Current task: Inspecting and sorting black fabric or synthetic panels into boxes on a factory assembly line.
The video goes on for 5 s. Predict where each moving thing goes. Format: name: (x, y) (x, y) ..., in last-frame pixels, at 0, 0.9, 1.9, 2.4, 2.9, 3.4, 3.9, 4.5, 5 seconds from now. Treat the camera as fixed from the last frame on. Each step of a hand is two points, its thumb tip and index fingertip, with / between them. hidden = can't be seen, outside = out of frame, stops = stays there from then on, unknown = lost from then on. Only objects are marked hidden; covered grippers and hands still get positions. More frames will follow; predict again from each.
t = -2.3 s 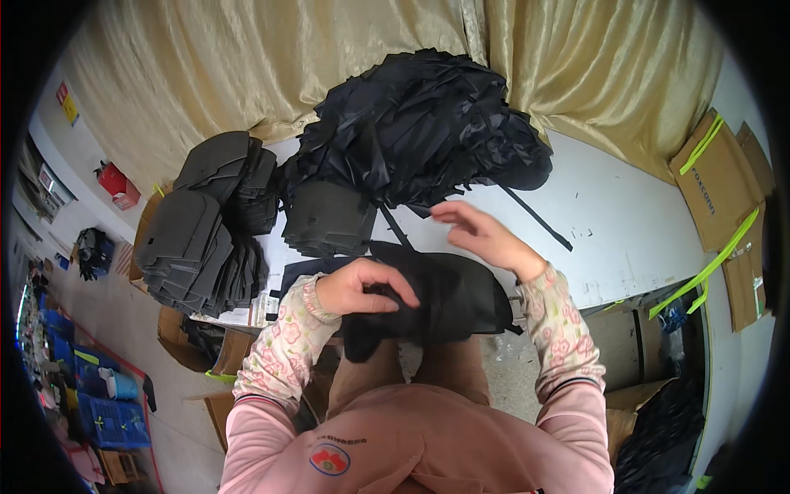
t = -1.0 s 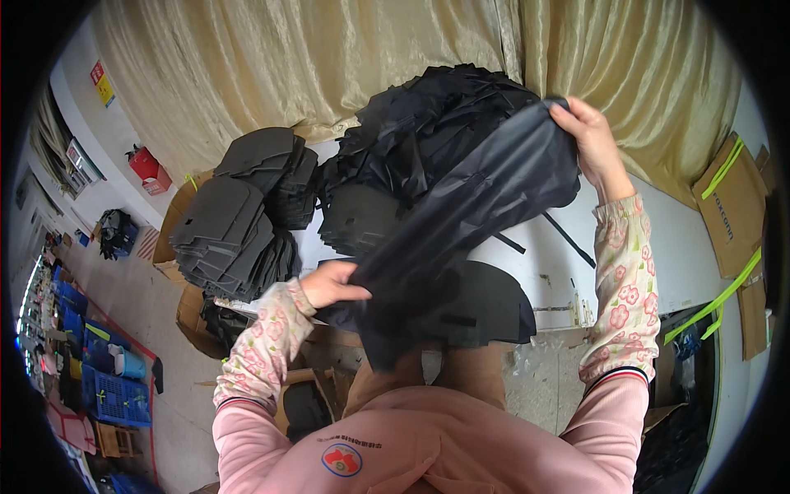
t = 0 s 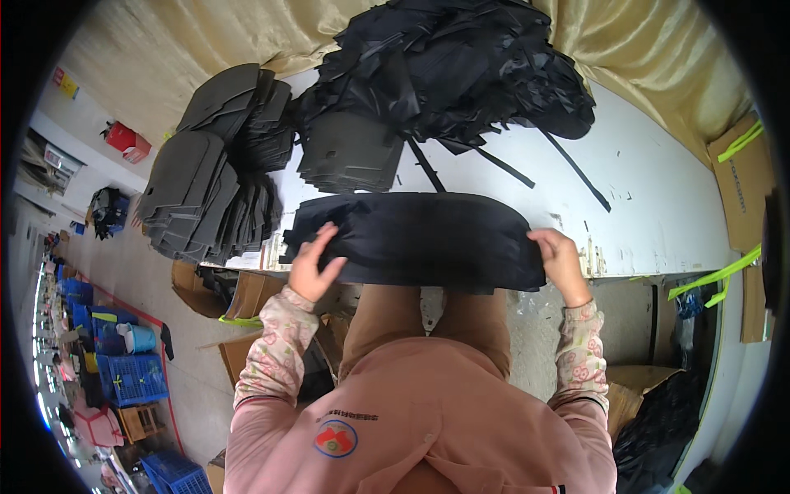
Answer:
long black fabric piece: (420, 241) (370, 233) stops
dark grey panel with strap: (351, 148) (354, 150) (418, 171) (413, 178) (482, 244) stops
left hand: (346, 264)/(340, 231) (333, 194)/(333, 166) (374, 222)/(381, 189) (359, 242)/(369, 186) (252, 237)/(244, 230) (449, 289)/(467, 294) unknown
right hand: (538, 244)/(528, 238) (399, 251)/(394, 248) (389, 204)/(389, 198) (471, 207)/(460, 174) (523, 262)/(528, 256) (528, 254)/(529, 247) (524, 258)/(531, 247) (528, 250)/(537, 239) (501, 72)/(484, 44)

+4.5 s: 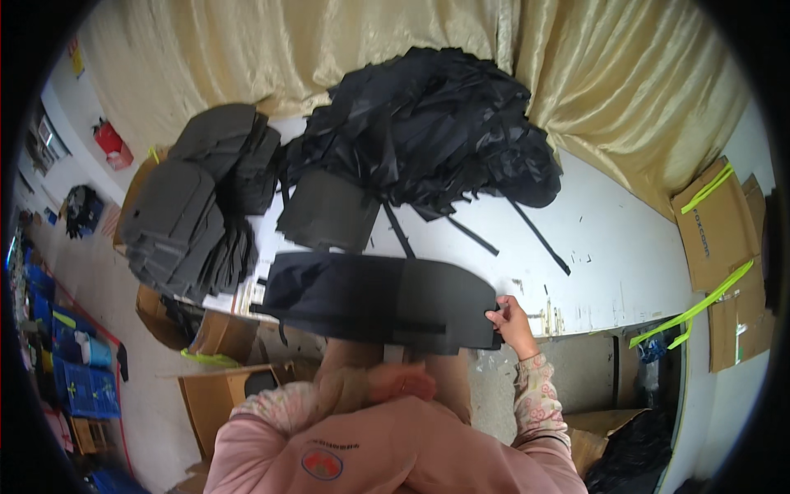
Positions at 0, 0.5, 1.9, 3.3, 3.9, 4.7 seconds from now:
long black fabric piece: hidden hidden (452, 154) (375, 297) (374, 242) (410, 253)
left hand: (422, 363)/(436, 377) (429, 369)/(445, 336) (428, 365)/(447, 330) (346, 282)/(353, 253) (396, 243)/(387, 222) (297, 287)/(298, 273)
right hand: (489, 313)/(498, 302) (478, 142)/(466, 115) (462, 150)/(479, 140) (372, 241)/(361, 219) (398, 223)/(374, 169) (590, 149)/(588, 144)

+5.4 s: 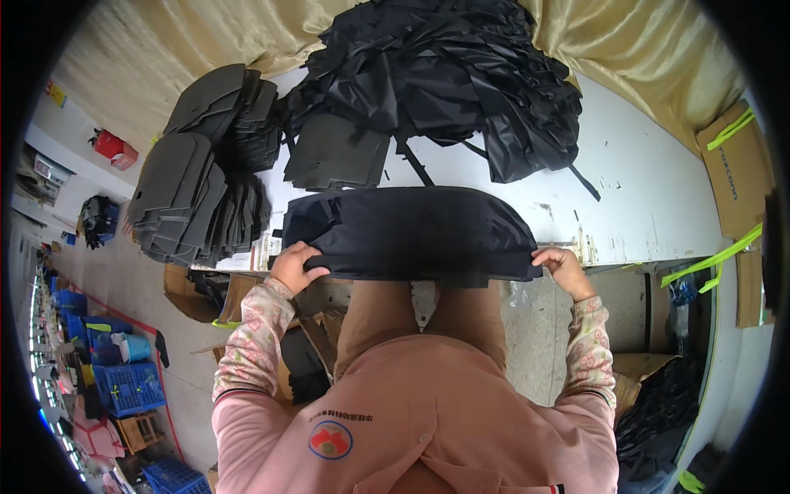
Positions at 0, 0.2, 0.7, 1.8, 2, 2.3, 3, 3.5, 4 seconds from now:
long black fabric piece: (413, 235) (408, 234) (391, 233) (349, 233) stops
dark grey panel with strap: (338, 151) (338, 151) (338, 151) (374, 151) (400, 176) (407, 174) (425, 206) (473, 233) (459, 235)
left hand: (322, 269)/(317, 257) (318, 265)/(314, 256) (272, 229)/(281, 215) (338, 204)/(336, 175) (354, 216)/(357, 182) (352, 226)/(364, 187) (271, 215)/(261, 195) (304, 246)/(300, 237) (448, 262)/(462, 254)
right hand: (546, 266)/(536, 262) (504, 268)/(497, 243) (462, 291)/(453, 248) (368, 206)/(368, 207) (369, 207)/(369, 209) (376, 211)/(375, 208) (481, 227)/(477, 219) (516, 247)/(518, 243) (511, 248)/(512, 242)

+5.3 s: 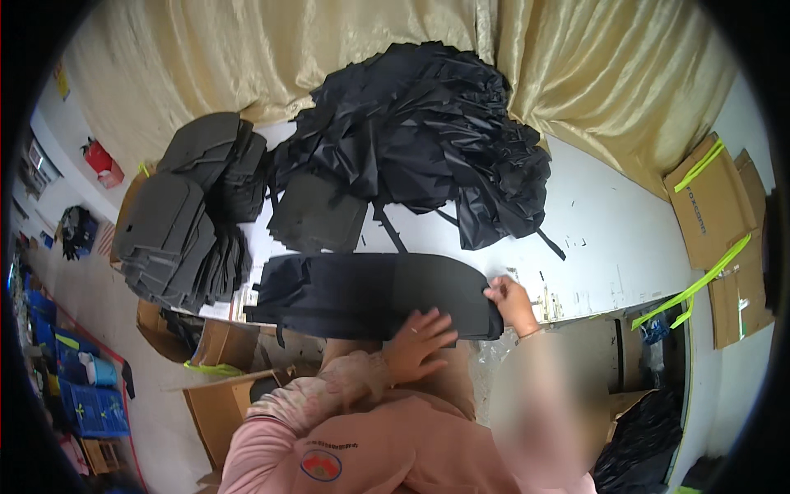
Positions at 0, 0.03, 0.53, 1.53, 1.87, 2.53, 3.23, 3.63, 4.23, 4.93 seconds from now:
long black fabric piece: (496, 210) (496, 210) (491, 207) (387, 272) (414, 272) (381, 264) (374, 295) (324, 291) stops
dark grey panel with strap: (318, 214) (318, 214) (318, 214) (318, 214) (318, 214) (318, 214) (318, 214) (318, 214) (317, 213) (371, 242)
left hand: (441, 372)/(450, 351) (438, 363)/(448, 334) unknown
right hand: (488, 291)/(495, 286) (490, 283)/(497, 279) (507, 169)/(513, 174) (425, 254)/(405, 221) (471, 243)/(469, 228) (520, 236)/(512, 229) (437, 354)/(427, 316) (383, 304)/(373, 280) (367, 304)/(360, 304) (346, 276)/(346, 269)

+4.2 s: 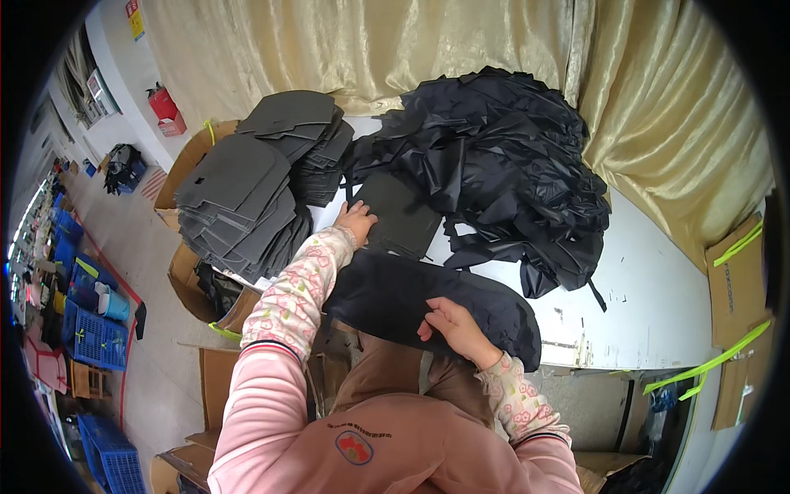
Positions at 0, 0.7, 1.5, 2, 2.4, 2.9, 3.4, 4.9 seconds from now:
dark grey panel with strap: (397, 216) (462, 258) (482, 324) (487, 321) (488, 322) (489, 320) (494, 322) (540, 360)
long black fabric piece: hidden hidden hidden hidden hidden hidden (500, 248) (445, 198)
left hand: (364, 245)/(376, 220) (404, 295)/(418, 264) (283, 247)/(276, 239) (438, 367)/(448, 373) (473, 343)/(481, 336) (473, 343)/(480, 335) (477, 398)/(482, 397) (467, 212)/(473, 212)
right hand: (430, 314)/(422, 313) (422, 284)/(423, 278) (512, 341)/(517, 331) (524, 339)/(525, 330) (521, 344)/(524, 333) (523, 343)/(533, 330) (524, 342)/(533, 332) (521, 234)/(530, 182)

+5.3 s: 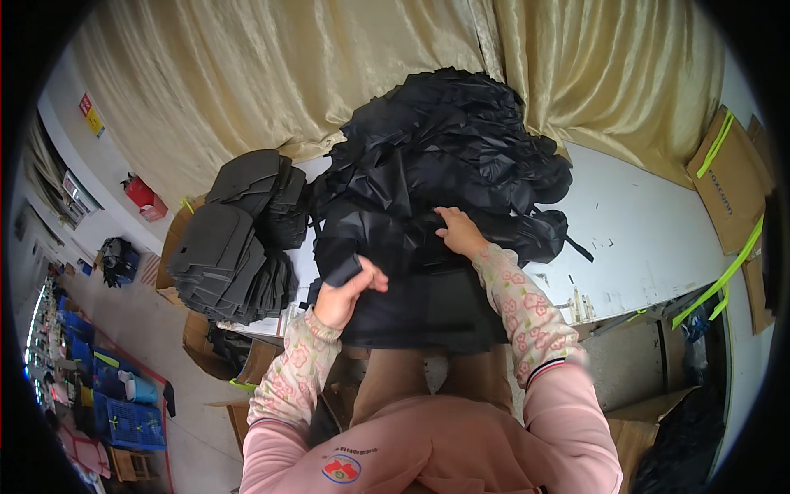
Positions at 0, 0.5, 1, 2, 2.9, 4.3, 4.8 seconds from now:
long black fabric piece: (395, 247) (393, 271) (448, 275) (471, 289) (476, 317) (418, 277) (425, 308)
left hand: (368, 273)/(374, 278) (306, 290)/(305, 265) (432, 262)/(440, 246) (414, 230)/(444, 223) (386, 268)/(436, 298) (321, 278)/(319, 270) (341, 333)/(344, 328)
right hand: (439, 234)/(438, 213) (410, 221)/(408, 215) (448, 222)/(455, 217) (436, 226)/(445, 223) (467, 267)/(471, 252) (527, 240)/(531, 230) (512, 342)/(508, 336)

